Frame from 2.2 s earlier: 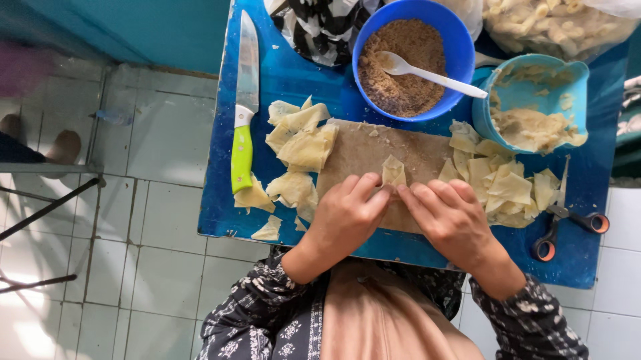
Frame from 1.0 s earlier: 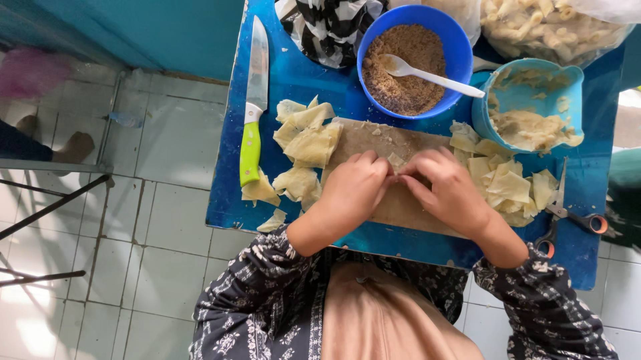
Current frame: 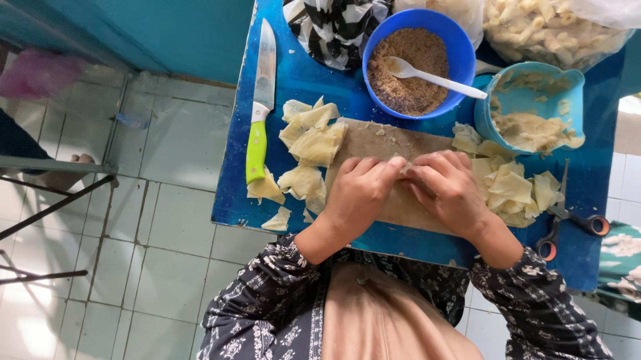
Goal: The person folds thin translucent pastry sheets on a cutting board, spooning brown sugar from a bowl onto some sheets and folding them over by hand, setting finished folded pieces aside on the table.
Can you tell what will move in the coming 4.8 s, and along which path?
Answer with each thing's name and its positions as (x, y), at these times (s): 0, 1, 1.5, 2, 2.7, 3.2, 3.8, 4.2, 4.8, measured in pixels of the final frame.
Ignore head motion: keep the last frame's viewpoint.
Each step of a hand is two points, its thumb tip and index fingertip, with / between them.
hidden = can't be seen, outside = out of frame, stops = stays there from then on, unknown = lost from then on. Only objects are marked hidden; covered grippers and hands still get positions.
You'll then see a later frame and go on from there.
small rolled filled pastry: (406, 170) (401, 152) (416, 139) hidden hidden hidden hidden hidden hidden
bunch of pale yellow pastry sheets: (319, 145) (319, 145) (319, 145) (319, 145) (370, 133) (385, 166) (402, 153) (399, 166) (392, 165)
translucent whitish pastry sheet: hidden hidden hidden hidden hidden hidden (478, 159) (436, 126) (436, 126)
left hand: (391, 181)/(403, 160) (384, 170)/(390, 142) (325, 176)/(317, 146) (297, 152)/(295, 135) (303, 141)/(302, 118) (356, 167)/(392, 151) (389, 149)/(406, 141) (394, 162)/(391, 147) (383, 156)/(389, 150)
right hand: (411, 185)/(408, 171) (412, 167)/(405, 146) (435, 142)/(436, 134) (510, 24)/(512, 19) (391, 129)/(388, 127) (382, 193)/(387, 175) (485, 157)/(490, 151) (453, 167)/(458, 132) (413, 159)/(412, 149)

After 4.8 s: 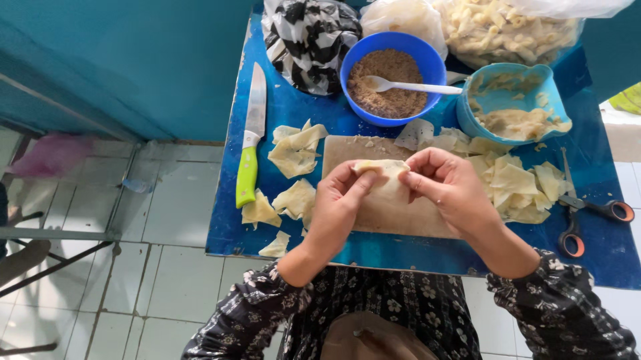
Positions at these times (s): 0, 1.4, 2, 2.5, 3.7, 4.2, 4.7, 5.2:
bunch of pale yellow pastry sheets: (382, 178) (435, 188) (425, 190) (390, 189) (365, 169) stops
small pastry sheet scrap: hidden hidden hidden hidden hidden (416, 213) (541, 173) hidden
left hand: (373, 173)/(378, 167) (417, 183)/(425, 179) (415, 181)/(418, 166) (377, 185)/(374, 176) (406, 202)/(408, 183) (409, 212)/(411, 205) (411, 210)/(412, 192) (433, 199)/(443, 175)
right hand: (404, 175)/(402, 167) (450, 204)/(448, 186) (478, 176)/(479, 165) (403, 189)/(402, 175) (473, 184)/(490, 155) (444, 206)/(440, 173) (515, 194)/(535, 163) (454, 205)/(463, 166)

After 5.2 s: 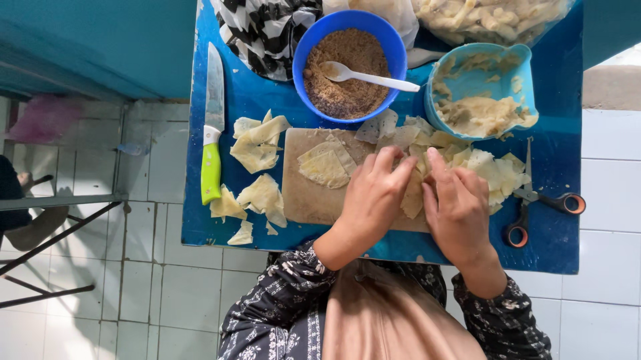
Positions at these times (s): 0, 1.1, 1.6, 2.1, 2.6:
oblong yellow pastry sheet: (414, 190) (329, 175) (324, 172) stops
creased yellow pastry sheet: hidden hidden (446, 167) (444, 185) (454, 183)
left hand: (403, 180)/(415, 156) (325, 174)/(321, 165) (379, 185)/(383, 171) (421, 187)/(425, 156) (411, 192)/(420, 169)
right hand: (426, 186)/(434, 151) (354, 166)/(351, 134) (462, 170)/(487, 141) (470, 179)/(473, 148) (457, 195)/(469, 165)

